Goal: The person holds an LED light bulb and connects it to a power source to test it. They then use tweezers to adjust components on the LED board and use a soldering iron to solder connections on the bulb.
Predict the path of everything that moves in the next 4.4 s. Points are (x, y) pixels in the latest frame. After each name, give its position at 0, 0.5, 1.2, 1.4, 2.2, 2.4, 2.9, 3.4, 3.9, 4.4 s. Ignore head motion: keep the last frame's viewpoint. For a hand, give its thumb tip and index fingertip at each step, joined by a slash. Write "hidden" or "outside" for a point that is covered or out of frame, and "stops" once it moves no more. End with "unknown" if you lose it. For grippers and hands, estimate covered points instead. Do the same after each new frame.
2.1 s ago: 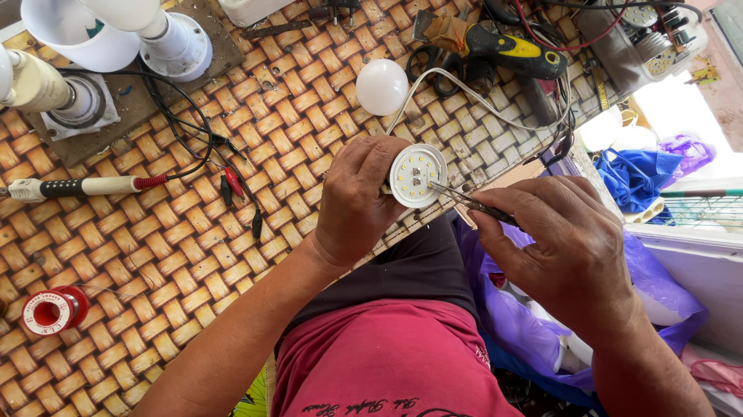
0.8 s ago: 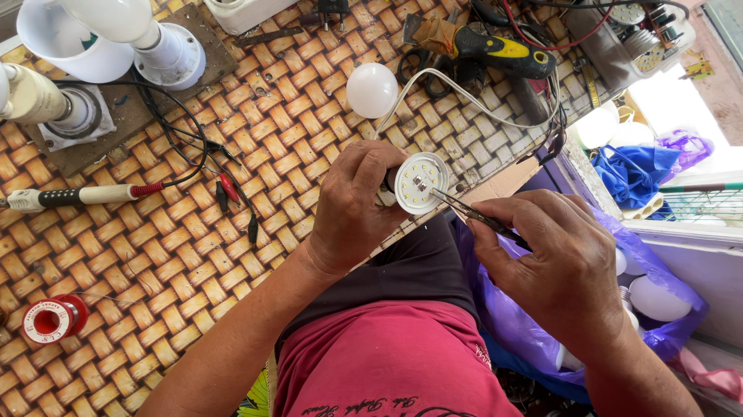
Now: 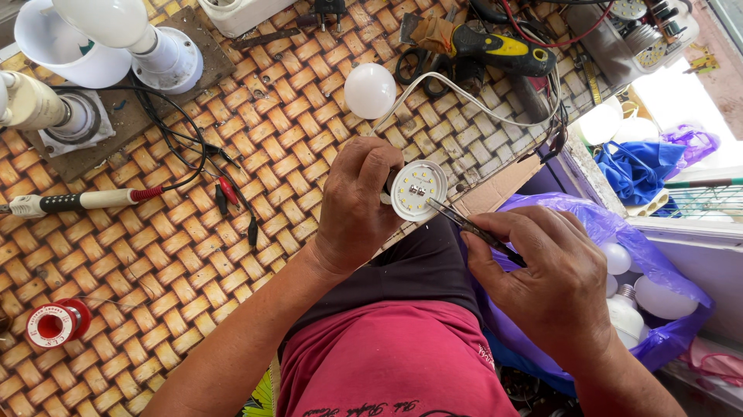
white LED bulb with exposed board: (418, 191) (418, 191) (422, 175) (416, 170) (416, 173) (416, 174) (415, 174) (417, 178) (416, 181) (418, 184)
metal tweezers: (474, 229) (474, 232) (460, 188) (452, 177) (442, 174) (439, 176) (444, 174) (447, 180) (453, 190) (450, 196)
left hand: (414, 176)/(401, 167) (415, 177)/(399, 170) (417, 184)/(402, 154) (406, 183)/(402, 147) (408, 186)/(405, 148) (406, 186)/(406, 150) (407, 185)/(402, 149) (416, 191)/(409, 149) (422, 190)/(403, 159) (424, 190)/(403, 158)
right hand: (471, 231)/(474, 224) (470, 230)/(471, 228) (472, 190)/(473, 178) (462, 173)/(463, 168) (450, 168)/(450, 167) (444, 170)/(449, 169) (449, 172)/(453, 166) (451, 180)/(453, 176) (452, 194)/(461, 187) (447, 197)/(454, 193)

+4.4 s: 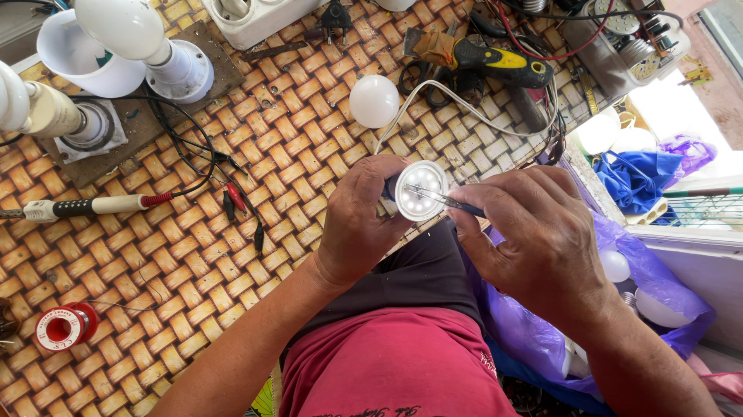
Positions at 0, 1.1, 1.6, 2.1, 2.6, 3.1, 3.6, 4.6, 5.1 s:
white LED bulb with exposed board: (421, 191) (421, 192) (421, 193) (418, 194) (408, 203) (400, 207) (396, 204) (394, 200) (378, 194)
metal tweezers: (453, 203) (464, 204) (454, 206) (450, 202) (442, 197) (433, 195) (427, 192) (438, 187) (445, 153)
left hand: (427, 197)/(407, 166) (446, 204)/(407, 219) (428, 201)/(409, 168) (430, 204)/(415, 166) (412, 218)/(415, 179) (425, 214)/(410, 184) (419, 215)/(407, 180) (419, 205)/(404, 178) (417, 196)/(395, 172)
right hand: (450, 203)/(456, 200) (457, 209)/(467, 210) (452, 207)/(457, 199) (451, 206)/(453, 193) (451, 199)/(453, 191) (445, 194)/(445, 188) (440, 189)/(437, 188) (447, 189)/(448, 179) (449, 157)/(447, 148)

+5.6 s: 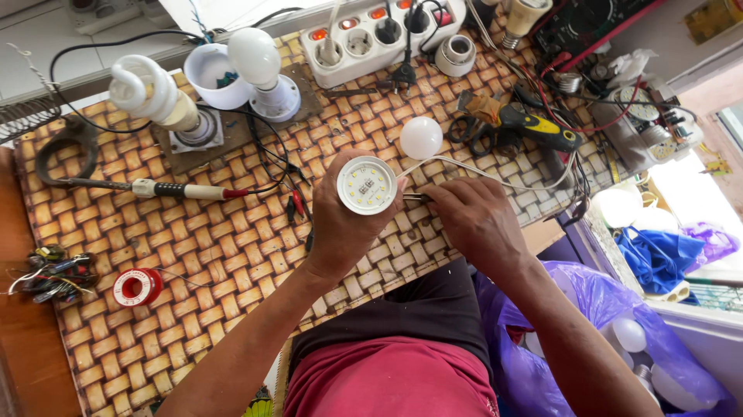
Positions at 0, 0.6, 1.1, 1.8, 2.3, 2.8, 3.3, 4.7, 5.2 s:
white LED bulb with exposed board: (367, 185) (329, 165) (306, 147) (309, 147) (327, 170) (379, 210) (383, 214) stops
metal tweezers: (420, 197) (411, 195) (411, 195) (411, 195) (411, 195) (412, 193) (398, 201) (393, 191) (396, 192)
left hand: (400, 183)/(375, 161) (357, 160)/(329, 139) (338, 139)/(304, 125) (340, 142)/(305, 122) (353, 161)/(321, 138) (397, 208)/(389, 184) (399, 207)/(388, 190) stops
right hand: (428, 202)/(425, 191) (360, 119)/(354, 115) (299, 47)/(303, 37) (310, 47)/(324, 38) (324, 48)/(321, 32) (412, 198)/(407, 188) (409, 207)/(407, 195) (404, 193)/(402, 187) (405, 195)/(405, 187)

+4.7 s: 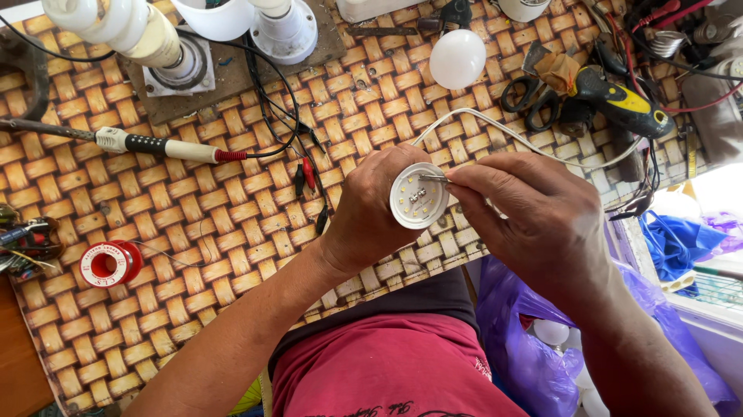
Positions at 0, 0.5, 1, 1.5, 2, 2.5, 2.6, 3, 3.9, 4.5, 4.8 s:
metal tweezers: (441, 178) (452, 182) (457, 183) (468, 187) (475, 189) (475, 185) (473, 185) (464, 179) (476, 185) (492, 193) (469, 199)
left hand: (437, 187)/(431, 173) (436, 187)/(428, 175) (438, 187)/(431, 175) (447, 199)/(433, 171) (440, 189)/(433, 173) (440, 190)/(436, 173) (440, 191)/(438, 175) (436, 188)/(433, 176) stops

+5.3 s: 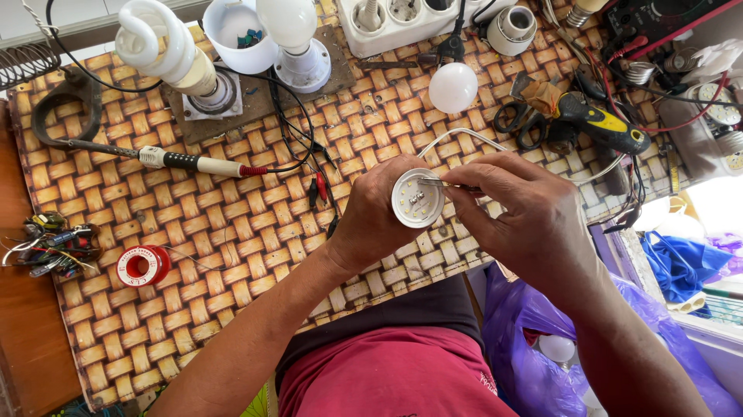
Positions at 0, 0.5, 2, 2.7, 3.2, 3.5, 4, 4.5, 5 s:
white LED bulb with exposed board: (417, 198) (369, 173) (320, 213) (402, 164) (402, 149) (402, 135) (387, 132) (392, 122) (386, 131)
metal tweezers: (441, 183) (488, 159) (448, 127) stops
black bulb socket with white cord: hidden hidden hidden hidden (418, 179) (404, 162) (413, 166) (407, 153) (415, 168)
left hand: (435, 197)/(428, 176) (408, 195)/(378, 142) (362, 218)/(327, 181) (427, 203)/(402, 128) (429, 176)/(405, 99) (436, 172)/(399, 83) (424, 155)/(397, 80) (418, 161)/(389, 91) (418, 159)/(387, 88)
right hand: (447, 188)/(447, 182) (478, 162)/(471, 146) (432, 182)/(431, 171) (403, 192)/(402, 166) (401, 179)/(407, 163) (406, 169)/(411, 159) (393, 173)/(406, 157) (391, 167)/(401, 149) (392, 172)/(411, 163)

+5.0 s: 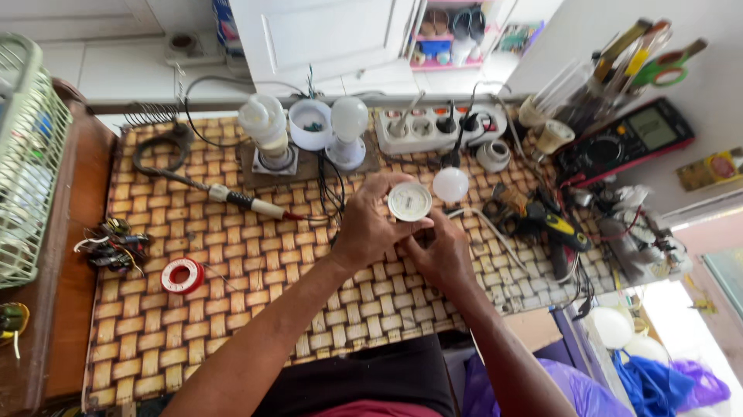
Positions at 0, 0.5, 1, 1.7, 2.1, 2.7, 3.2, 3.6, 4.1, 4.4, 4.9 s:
white LED bulb with exposed board: (409, 202) (419, 200) (367, 195) (177, 260) (184, 246) (170, 237) (155, 233) (159, 234) (156, 230) (169, 232) (159, 230)
black bulb socket with white cord: (423, 235) (423, 233) (401, 223) (382, 214) stops
left hand: (429, 224)/(413, 175) (427, 221)/(420, 176) (389, 213)/(358, 167) (215, 261)/(162, 235) (214, 253)/(161, 225) (193, 245)/(152, 220) (176, 257)/(147, 213) (174, 237)/(158, 211) (168, 242)/(152, 210) (189, 241)/(165, 212) (167, 235)/(147, 216)
right hand: (405, 235)/(420, 231) (407, 228)/(419, 229) (391, 237)/(405, 214) (259, 245)/(263, 239) (233, 258)/(226, 248) (202, 214)/(197, 196) (180, 227)/(182, 217) (163, 223)/(163, 218) (166, 228)/(169, 222) (176, 226)/(173, 220) (168, 256)/(175, 229)

